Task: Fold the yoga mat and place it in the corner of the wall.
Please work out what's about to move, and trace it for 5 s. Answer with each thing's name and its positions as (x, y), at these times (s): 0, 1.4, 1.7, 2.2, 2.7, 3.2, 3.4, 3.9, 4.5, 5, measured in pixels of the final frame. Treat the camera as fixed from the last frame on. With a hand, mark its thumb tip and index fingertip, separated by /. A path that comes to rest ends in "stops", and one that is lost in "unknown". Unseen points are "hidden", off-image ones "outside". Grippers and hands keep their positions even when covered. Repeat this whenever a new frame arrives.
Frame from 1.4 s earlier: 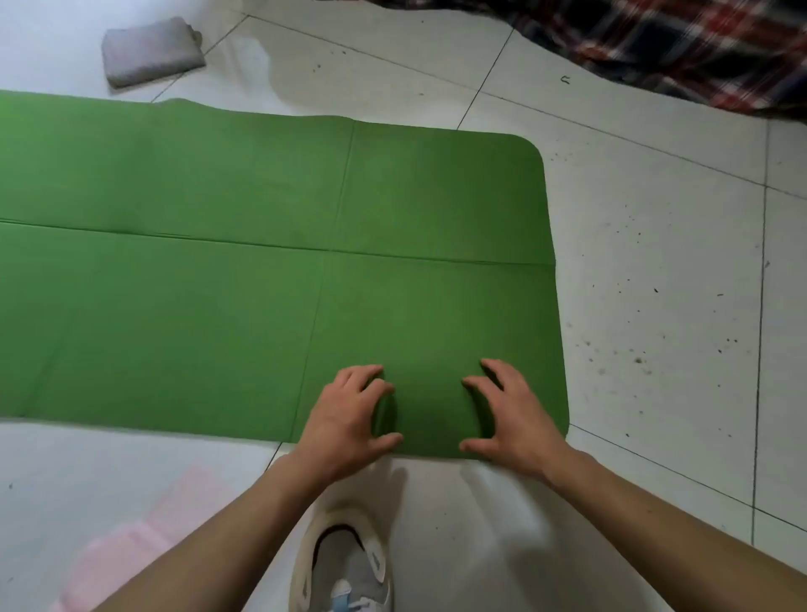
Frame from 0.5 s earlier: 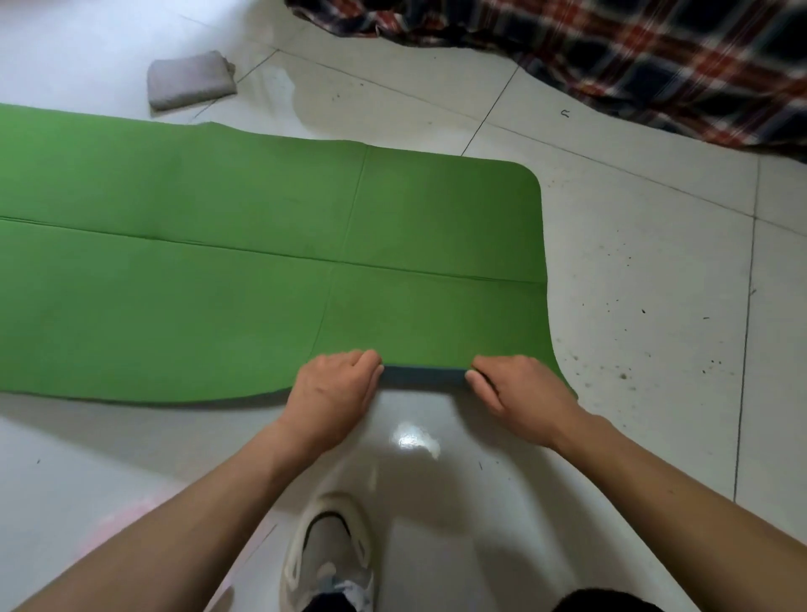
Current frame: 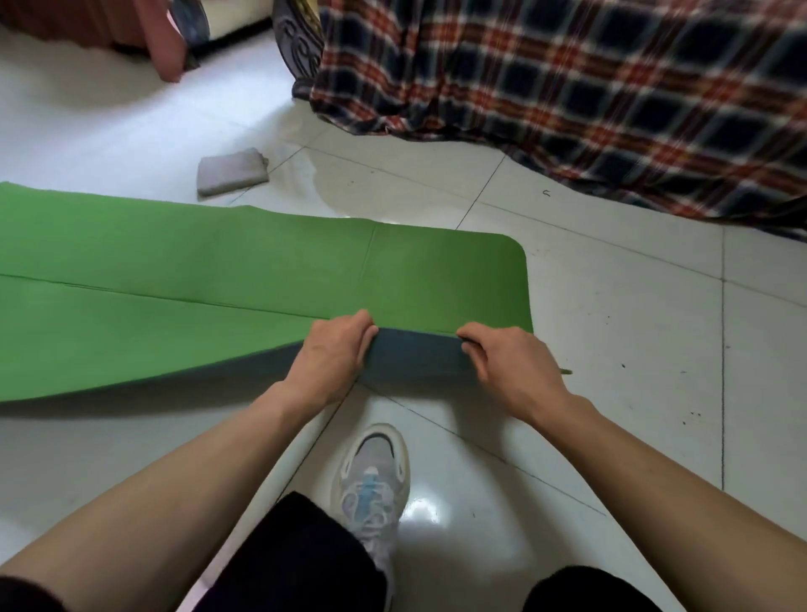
green and blue foldable yoga mat: (252, 297) (362, 260) (357, 265) (352, 271) (349, 266) (348, 267) (350, 268) (338, 265) (334, 266) (335, 255)
left hand: (375, 322)/(365, 338) (428, 216)/(422, 199) (418, 242)/(410, 220) (414, 257)/(405, 240) (410, 277)/(400, 260) (401, 294)/(387, 271) (402, 296)/(388, 271) (378, 300)/(369, 282) (328, 312)/(334, 295) (337, 287)/(344, 261)
right hand: (465, 339)/(463, 342) (485, 196)/(484, 207) (476, 216)/(480, 207) (439, 262)/(453, 243) (426, 281)/(432, 264) (422, 308)/(436, 290) (423, 310)/(437, 290) (390, 308)/(402, 275) (375, 320)/(378, 277) (389, 288)/(390, 248)

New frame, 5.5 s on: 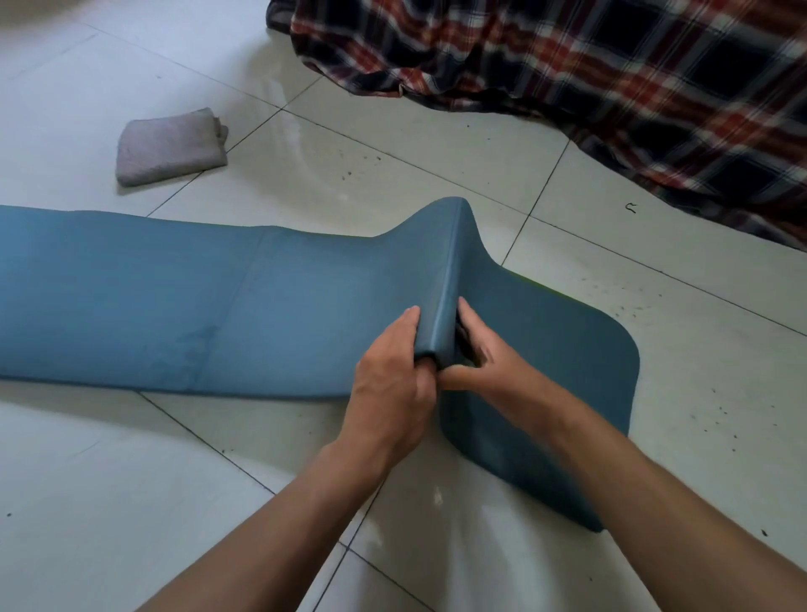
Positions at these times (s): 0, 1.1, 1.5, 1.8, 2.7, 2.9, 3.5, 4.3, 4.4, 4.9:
green and blue foldable yoga mat: (328, 315) (309, 230) (330, 229) (318, 316) (366, 354) (388, 357) (416, 353) (262, 305) (257, 299) (215, 331)
left hand: (419, 355)/(415, 309) (365, 356)/(333, 262) (341, 307)/(368, 237) (410, 424)/(423, 348) (433, 498)/(466, 420) (463, 508)/(481, 425) (473, 484)/(464, 413) (372, 392)/(373, 375) (337, 390)/(346, 404) (312, 403)/(263, 427)
right hand: (424, 370)/(433, 302) (483, 244)/(472, 204) (558, 253)/(543, 215) (586, 343)/(570, 323) (667, 418)/(681, 412) (691, 415)/(708, 413) (702, 368)/(745, 360) (304, 384)/(315, 306) (315, 378)/(326, 326) (391, 388)/(432, 346)

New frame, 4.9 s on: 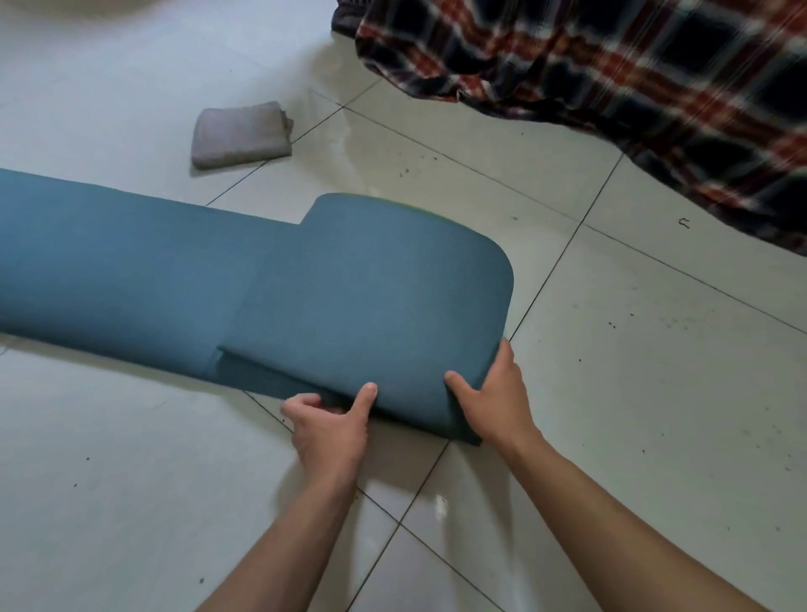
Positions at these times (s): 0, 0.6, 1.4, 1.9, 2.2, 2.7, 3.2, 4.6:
green and blue foldable yoga mat: (290, 303) (274, 298) (262, 298) (341, 326) (397, 329) (398, 330) (391, 330) (350, 335)
left hand: (374, 379)/(324, 398) (295, 363)/(274, 370) (330, 386)/(310, 347) (415, 478)/(415, 391) (455, 478)/(478, 392) (405, 453)/(443, 366) (347, 434)/(384, 367) (493, 346)/(450, 267)
right hand: (449, 372)/(489, 337) (431, 378)/(456, 334) (426, 372)/(465, 352) (537, 414)/(573, 385) (627, 425)/(669, 397) (534, 420)/(512, 358) (458, 437)/(461, 346) (414, 234)/(456, 240)

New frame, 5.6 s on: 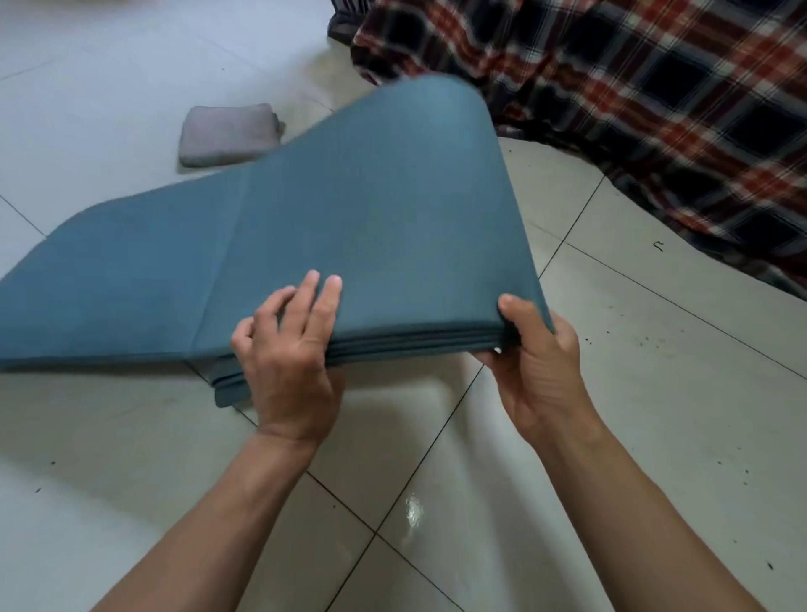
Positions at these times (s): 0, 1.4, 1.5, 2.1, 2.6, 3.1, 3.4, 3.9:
green and blue foldable yoga mat: (322, 252) (292, 327) (289, 330) (338, 318) (370, 292) (393, 318) stops
left hand: (319, 345)/(327, 278) (194, 390)/(158, 415) (196, 385)/(168, 408) (203, 366)/(195, 311) (252, 401)/(283, 362) (305, 369)/(304, 346) (284, 335)/(288, 337) (303, 330)/(257, 337)
right hand: (490, 298)/(492, 291) (343, 391)/(340, 354) (342, 394)/(340, 358) (338, 346)/(339, 351) (461, 270)/(492, 267) (497, 355)/(512, 329) (476, 328)/(503, 305) (471, 345)/(498, 337)

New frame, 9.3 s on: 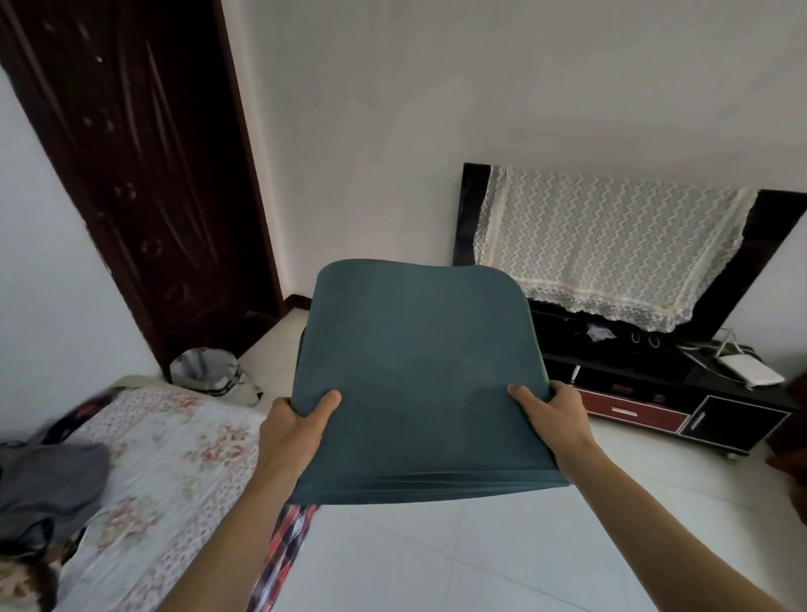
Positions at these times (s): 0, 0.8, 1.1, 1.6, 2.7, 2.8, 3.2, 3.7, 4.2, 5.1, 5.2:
green and blue foldable yoga mat: (422, 381) (391, 244) (372, 230) (355, 218) (359, 246) (359, 255) (363, 292) (366, 318) (366, 328) (361, 277) (361, 277)
left hand: (335, 391)/(312, 404) (345, 253)/(330, 264) (334, 239)/(322, 251) (326, 222)/(315, 232) (337, 244)/(331, 242) (337, 253)/(333, 250) (342, 290)/(340, 285) (345, 316)/(345, 311) (348, 327)/(346, 322) (357, 267)/(357, 269) (358, 254)/(357, 254)
right hand: (506, 385)/(518, 388) (435, 256)/(445, 262) (411, 239)/(420, 245) (388, 226)/(396, 232) (380, 253)/(391, 254) (379, 262)/(390, 263) (381, 298)/(392, 299) (382, 325)/(391, 324) (384, 334)/(393, 335) (379, 270)/(387, 274) (380, 257)/(387, 261)

